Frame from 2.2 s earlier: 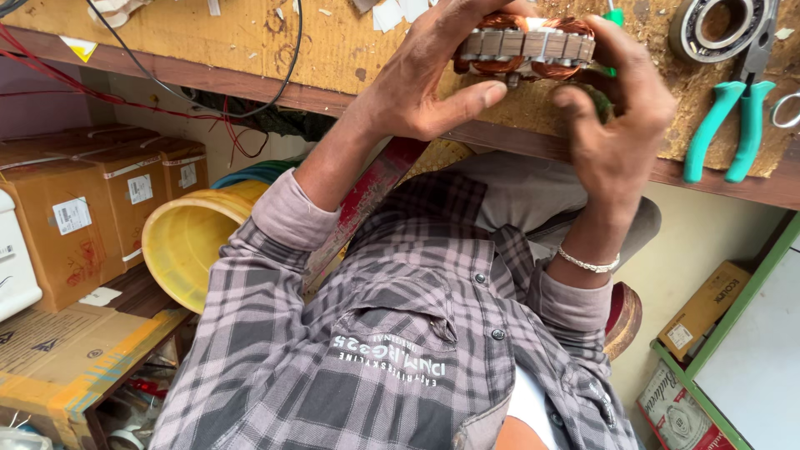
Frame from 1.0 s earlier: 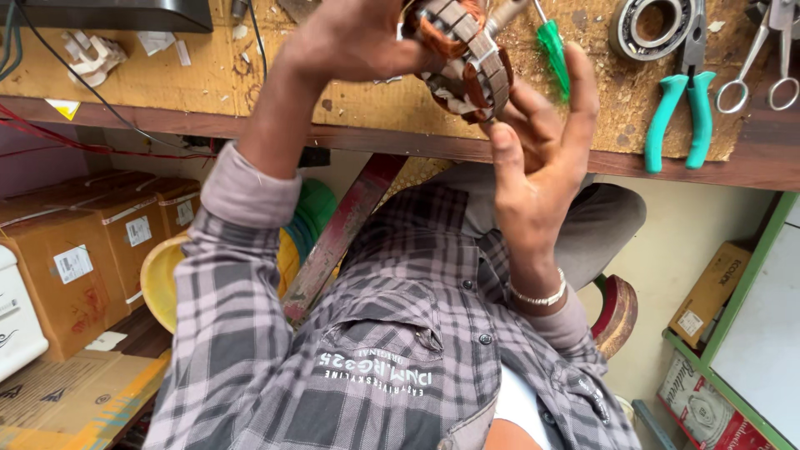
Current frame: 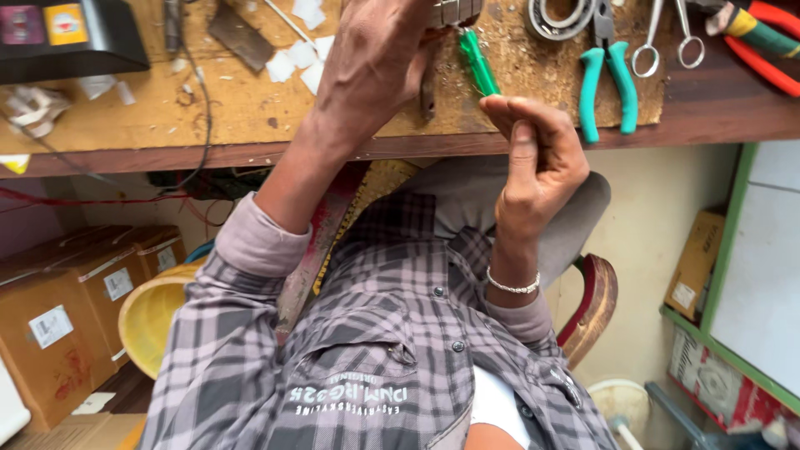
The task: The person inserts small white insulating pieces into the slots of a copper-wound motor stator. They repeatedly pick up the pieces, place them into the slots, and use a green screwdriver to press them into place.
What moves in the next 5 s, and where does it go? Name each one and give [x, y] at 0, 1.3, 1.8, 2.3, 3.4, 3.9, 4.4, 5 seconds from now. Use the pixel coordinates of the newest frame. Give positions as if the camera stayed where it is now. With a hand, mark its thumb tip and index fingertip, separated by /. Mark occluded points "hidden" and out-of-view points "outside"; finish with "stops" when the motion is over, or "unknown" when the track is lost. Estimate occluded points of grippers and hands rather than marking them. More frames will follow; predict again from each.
copper-wound motor stator with shaft: hidden [438, 30] [428, 40] [413, 55] stops
small white insulating piece: hidden hidden hidden hidden hidden hidden [224, 13] [380, 109]
right hand: [524, 120]/[518, 102] [482, 60]/[455, 36] [493, 68]/[474, 47] [539, 93]/[522, 81] [503, 187]/[496, 172] [515, 167]/[509, 155] [587, 76]/[578, 60] [418, 124]/[415, 91]

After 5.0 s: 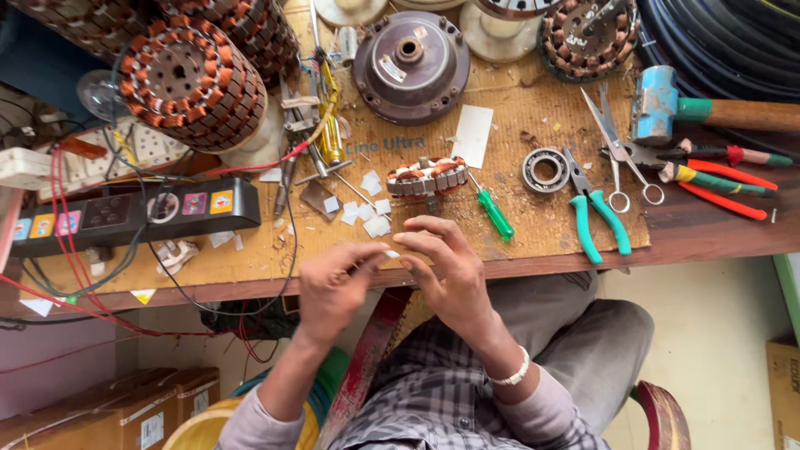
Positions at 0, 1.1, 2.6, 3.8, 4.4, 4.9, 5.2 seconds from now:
small white insulating piece: [391, 254] [388, 246] [414, 265] [410, 261] [416, 291] [411, 283] [412, 271]
left hand: [373, 258]/[377, 246] [380, 257]/[383, 247] [409, 267]/[411, 259] [407, 269]/[400, 258] [413, 292]/[410, 282] [401, 284]/[400, 277] [414, 265]/[407, 262]
right hand: [411, 260]/[407, 243] [394, 259]/[393, 246] [419, 258]/[424, 255] [413, 269]/[422, 261] [426, 287]/[426, 285] [417, 279]/[417, 280] [424, 268]/[422, 269]

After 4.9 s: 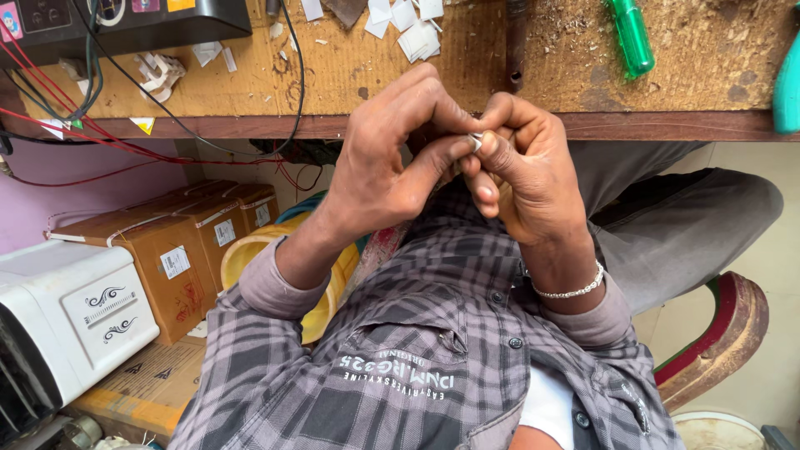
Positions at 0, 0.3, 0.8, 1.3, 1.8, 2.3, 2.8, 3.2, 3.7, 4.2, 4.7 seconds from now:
small white insulating piece: [476, 141] [482, 123] [620, 1] outside outside outside outside outside outside outside outside
left hand: [461, 142]/[460, 132] [489, 116]/[478, 108] outside outside outside outside outside outside outside outside outside
right hand: [486, 135]/[484, 135] [504, 120]/[498, 119] outside outside outside outside outside outside outside outside [583, 5]/outside

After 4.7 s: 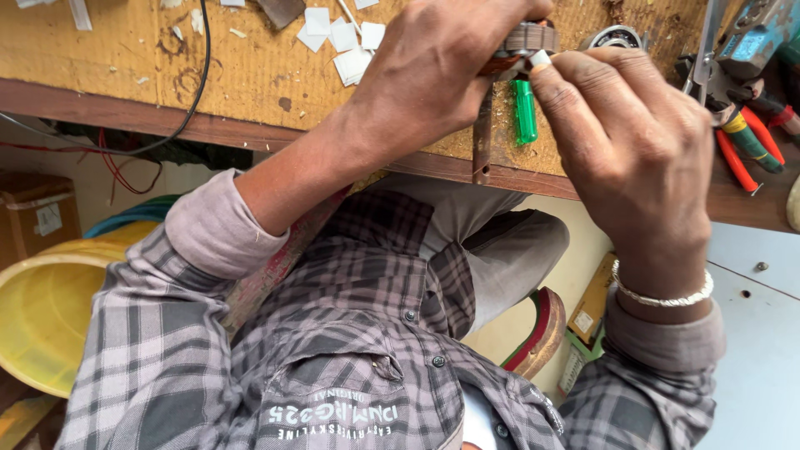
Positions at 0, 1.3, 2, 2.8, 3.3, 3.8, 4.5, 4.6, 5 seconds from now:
copper-wound motor stator with shaft: [519, 44] [529, 56] [530, 51] [547, 43] [526, 76] [527, 78] stops
small white insulating piece: [540, 59] [546, 71] [555, 62] [545, 74] [529, 106] [522, 103] [516, 112] [515, 110] [510, 108]
left hand: [498, 49]/[534, 12] [505, 56]/[562, 13] [518, 61]/[562, 6] [518, 59]/[577, 5] [507, 127]/[552, 7] [517, 116]/[551, 48] [523, 133]/[546, 60] [520, 131]/[540, 60] [519, 132]/[531, 65]
right hand: [555, 88]/[547, 70] [545, 106]/[547, 68] [554, 100]/[555, 59] [550, 81]/[597, 48] [520, 115]/[571, 44] [527, 110]/[566, 47] [546, 112]/[577, 55] [542, 110]/[576, 53] [535, 106]/[564, 52]

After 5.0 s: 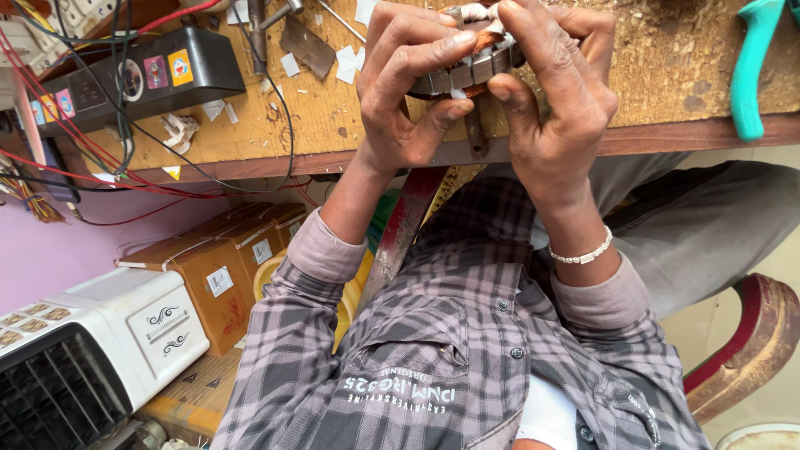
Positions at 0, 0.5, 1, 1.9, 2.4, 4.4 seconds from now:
copper-wound motor stator with shaft: [470, 60] [480, 37] [460, 41] [440, 56] [413, 99] [362, 123]
left hand: [479, 114]/[468, 42] [480, 114]/[475, 46] [468, 107]/[460, 26] [474, 101]/[445, 15] [461, 74]/[418, 10] [332, 66]/[320, 48]
right hand: [478, 85]/[508, 8] [481, 85]/[514, 6] [488, 85]/outside [501, 68]/outside [510, 96]/[546, 18] [596, 31]/[600, 12]

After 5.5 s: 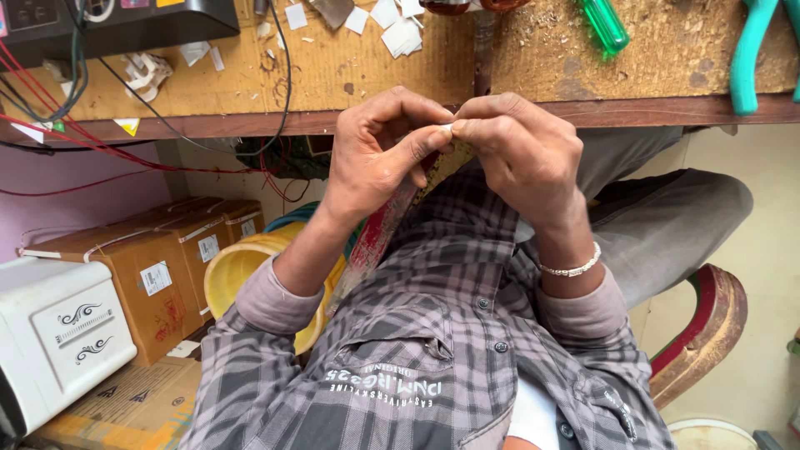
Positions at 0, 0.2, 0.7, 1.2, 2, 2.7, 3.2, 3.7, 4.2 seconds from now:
small white insulating piece: [446, 129] [455, 126] [465, 121] [477, 134] [471, 122] [486, 152] [496, 150] [498, 125] [508, 171]
left hand: [443, 131]/[444, 115] [452, 128]/[453, 117] [456, 118]/[459, 102] [468, 134]/[471, 124] [476, 125]/[475, 105] [477, 157]/[480, 141] [487, 157]/[476, 140] [489, 136]/[491, 113] [501, 170]/[513, 147]
right hand: [459, 119]/[460, 120] [472, 122]/[470, 122] [469, 120]/[482, 101] [477, 126]/[488, 126] [490, 135]/[494, 113] [477, 148]/[502, 146] [498, 146]/[512, 131] [499, 125]/[522, 114] [526, 164]/[522, 155]

